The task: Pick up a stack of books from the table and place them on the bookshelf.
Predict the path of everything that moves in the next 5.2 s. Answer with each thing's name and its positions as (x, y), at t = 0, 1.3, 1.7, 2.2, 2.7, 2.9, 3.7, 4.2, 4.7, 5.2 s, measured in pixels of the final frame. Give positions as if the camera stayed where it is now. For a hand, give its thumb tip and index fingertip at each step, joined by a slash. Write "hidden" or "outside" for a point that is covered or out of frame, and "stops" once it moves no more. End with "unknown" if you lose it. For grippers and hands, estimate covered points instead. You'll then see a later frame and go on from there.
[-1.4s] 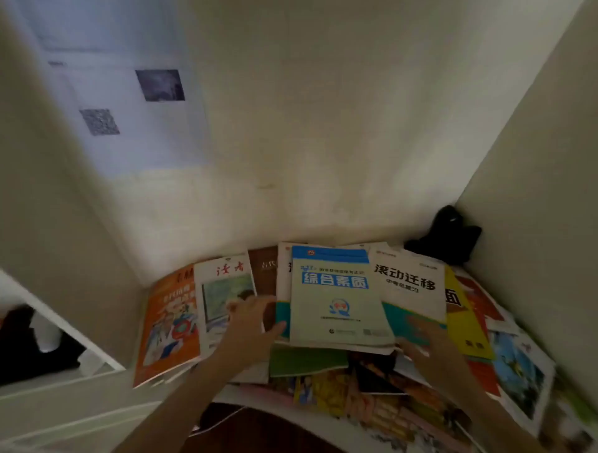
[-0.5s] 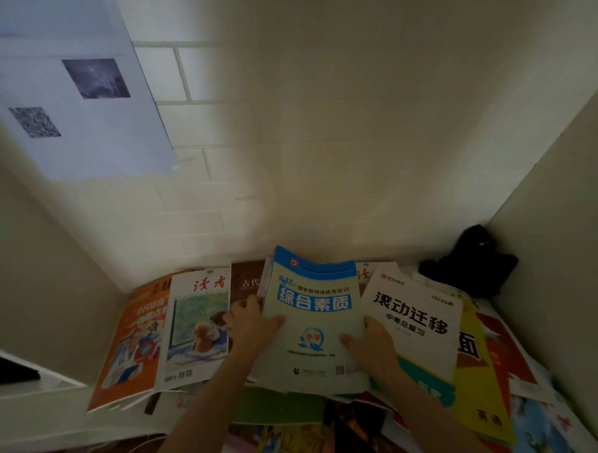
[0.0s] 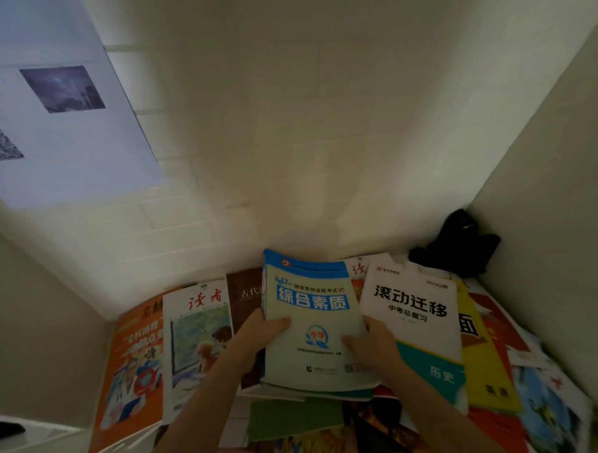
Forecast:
stack of books with blue and pale green cover: (314, 322) (414, 333) (436, 332) (462, 334) (470, 330) (472, 333) (474, 291) (461, 313) (309, 284) hidden
left hand: (293, 319)/(290, 314) (389, 327)/(363, 312) (409, 325)/(393, 322) (432, 331)/(396, 325) (445, 322)/(409, 316) (451, 334)/(419, 324) (429, 311)/(410, 279) (415, 320)/(397, 286) (276, 312)/(225, 288) unknown
right hand: (341, 335)/(346, 323) (432, 352)/(444, 348) (453, 346)/(458, 342) (483, 342)/(486, 349) (486, 346)/(488, 347) (489, 349)/(490, 349) (476, 316)/(497, 289) (459, 333)/(501, 303) (344, 298)/(362, 246) unknown

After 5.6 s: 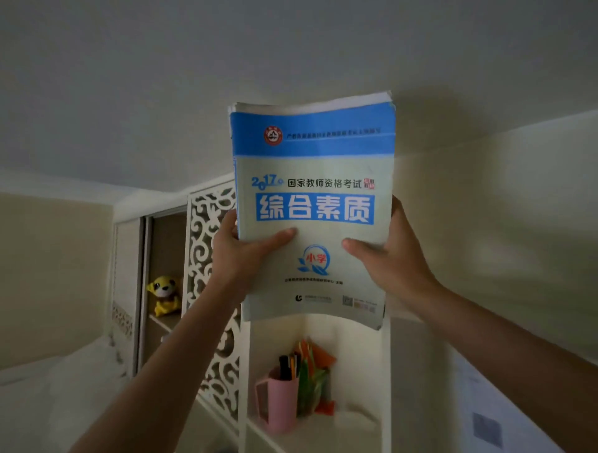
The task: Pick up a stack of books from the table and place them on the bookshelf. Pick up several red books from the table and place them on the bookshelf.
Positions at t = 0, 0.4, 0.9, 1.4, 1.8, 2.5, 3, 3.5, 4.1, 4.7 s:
stack of books with blue and pale green cover: (315, 213) (316, 218) (295, 227) (290, 227) (287, 228) (281, 228) (281, 228) (291, 250) hidden hidden
left hand: (292, 233)/(263, 213) (302, 228)/(276, 218) (282, 226)/(263, 223) (270, 228)/(252, 213) (265, 237)/(256, 219) (261, 274)/(256, 244) (264, 274)/(256, 244) (347, 427)/(345, 423) outside outside
right hand: (347, 242)/(369, 198) (339, 232)/(346, 203) (310, 239)/(313, 226) (303, 229)/(310, 222) (306, 223)/(318, 213) (254, 263)/(274, 214) (258, 265)/(274, 218) (368, 428)/(354, 422) unknown

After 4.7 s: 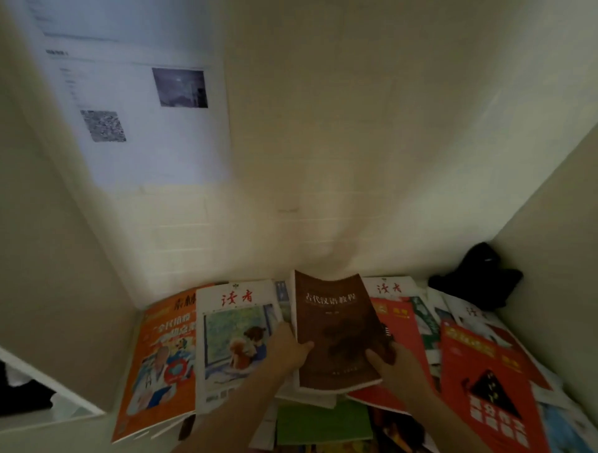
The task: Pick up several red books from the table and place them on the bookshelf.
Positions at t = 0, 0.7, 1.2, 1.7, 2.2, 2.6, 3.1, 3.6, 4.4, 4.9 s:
dark brown textbook: (336, 332) (359, 352) (358, 384) hidden hidden hidden hidden hidden hidden hidden
Reader magazine with child and dog cover: (238, 344) (247, 343) (365, 305) (353, 343) (346, 346) (346, 346) hidden hidden hidden hidden
orange magazine: (161, 362) (161, 362) (161, 362) (161, 362) (167, 354) (200, 338) (361, 348) (417, 376) stops
red book with road cover: (491, 392) (491, 392) (491, 392) (491, 392) (491, 392) (491, 392) (491, 392) (507, 403) (357, 338) (370, 344)
red book with microphone cover: (400, 336) (400, 336) (400, 336) (400, 336) (400, 336) (400, 336) (400, 336) (400, 336) (408, 357) (459, 284)
left hand: (315, 341)/(299, 330) (230, 355)/(212, 344) (319, 309)/(311, 295) (237, 334)/(223, 328) (171, 380)/(152, 388) (173, 349)/(174, 351) (319, 351)/(309, 338) (472, 394)/(459, 375) (320, 329)/(314, 319) (336, 341)/(336, 333)
right hand: (367, 350)/(370, 355) (291, 376)/(313, 339) (417, 342)/(407, 349) (328, 354)/(331, 326) (189, 348)/(191, 354) (240, 338)/(239, 330) (377, 364)/(391, 349) (511, 411)/(528, 408) (424, 365)/(429, 379) (514, 284)/(502, 291)

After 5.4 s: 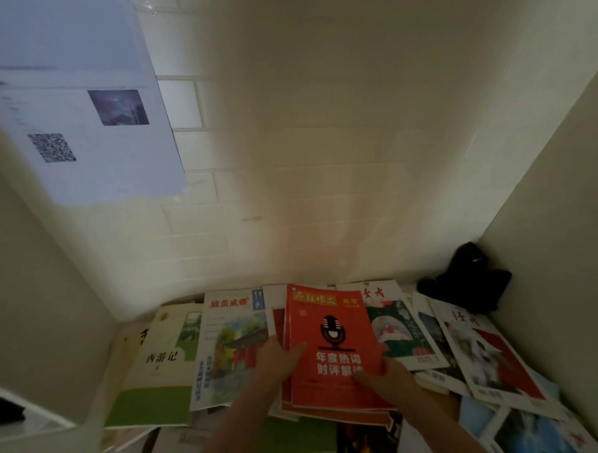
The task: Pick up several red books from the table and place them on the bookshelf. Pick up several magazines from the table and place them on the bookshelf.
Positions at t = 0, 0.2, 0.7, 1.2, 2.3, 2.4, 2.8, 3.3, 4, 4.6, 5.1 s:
red book with microphone cover: (333, 346) (336, 347) (329, 293) (308, 320) hidden hidden hidden hidden hidden hidden hidden
left hand: (305, 341)/(298, 346) (323, 345)/(305, 340) (296, 313)/(279, 282) (278, 315)/(256, 286) unknown
right hand: (349, 371)/(365, 359) (341, 377)/(359, 361) (340, 322)/(352, 291) (308, 341)/(344, 306) unknown

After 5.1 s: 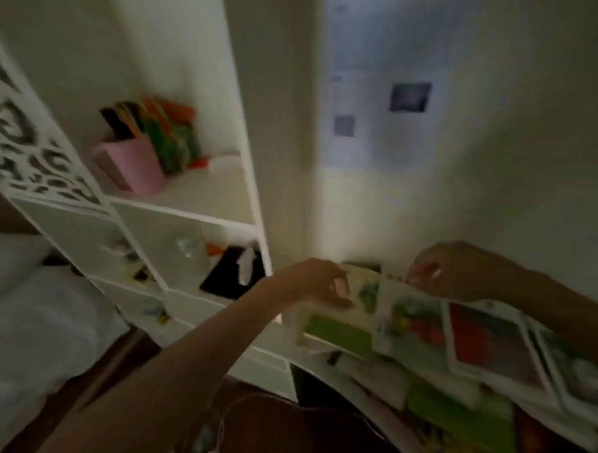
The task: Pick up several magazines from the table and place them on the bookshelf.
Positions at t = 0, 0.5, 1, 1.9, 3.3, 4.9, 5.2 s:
magazine with red pavilion cover: (413, 322) (413, 322) (399, 294) (416, 295) (430, 316) hidden hidden
Reader magazine with red and grey cover: (491, 346) (491, 346) (446, 331) (443, 344) hidden hidden hidden
Reader magazine with blue cover: hidden (537, 324) (537, 324) (549, 338) (484, 312) hidden hidden
Reader magazine with green floral cover: (570, 364) (570, 364) (570, 364) (570, 364) (506, 352) (536, 348) (547, 392)
left hand: (353, 299)/(347, 289) (402, 316)/(381, 311) (422, 316)/(404, 304) (417, 330)/(411, 315) (472, 349)/(437, 335) (476, 319)/(468, 307) (438, 350)/(403, 312)
right hand: (408, 289)/(407, 283) (461, 369)/(476, 350) (412, 344)/(411, 359) (507, 395)/(516, 390) (486, 373)/(478, 368) (560, 350)/(583, 350) (575, 403)/(590, 400)

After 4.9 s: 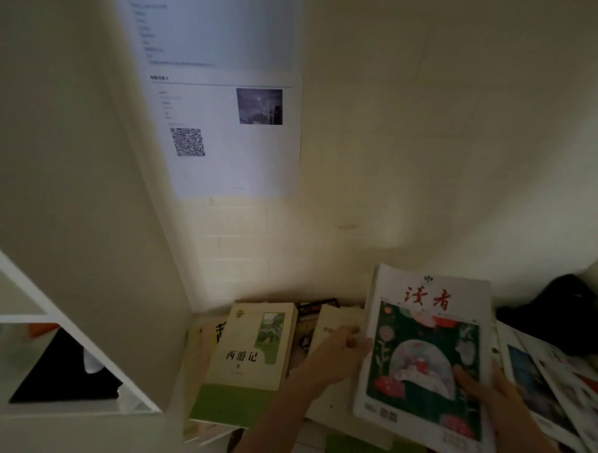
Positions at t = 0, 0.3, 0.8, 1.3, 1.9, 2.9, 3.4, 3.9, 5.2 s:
Reader magazine with green floral cover: (425, 360) (436, 396) (427, 403) hidden hidden hidden hidden hidden hidden
cream booklet with red title: (336, 374) (348, 366) (367, 317) (427, 392) (382, 370) (346, 364) (345, 339) hidden hidden
Reader magazine with illustrated couple cover: (501, 344) (501, 344) (501, 344) (501, 344) (501, 344) (420, 366) (399, 373) (390, 366) (381, 336)
left hand: (370, 345)/(362, 328) (343, 381)/(303, 345) (338, 308)/(332, 289) (398, 388)/(380, 374) (369, 367)/(352, 362) (348, 340)/(343, 361) (376, 359)/(350, 361) (380, 371)/(337, 338) (357, 338)/(331, 303)
right hand: (443, 355)/(457, 344) (461, 398)/(469, 386) (461, 404)/(465, 392) (454, 410)/(454, 394) (446, 363)/(449, 359) (389, 403)/(380, 387) (460, 416)/(452, 433) (446, 368)/(435, 377) (392, 356)/(420, 331)

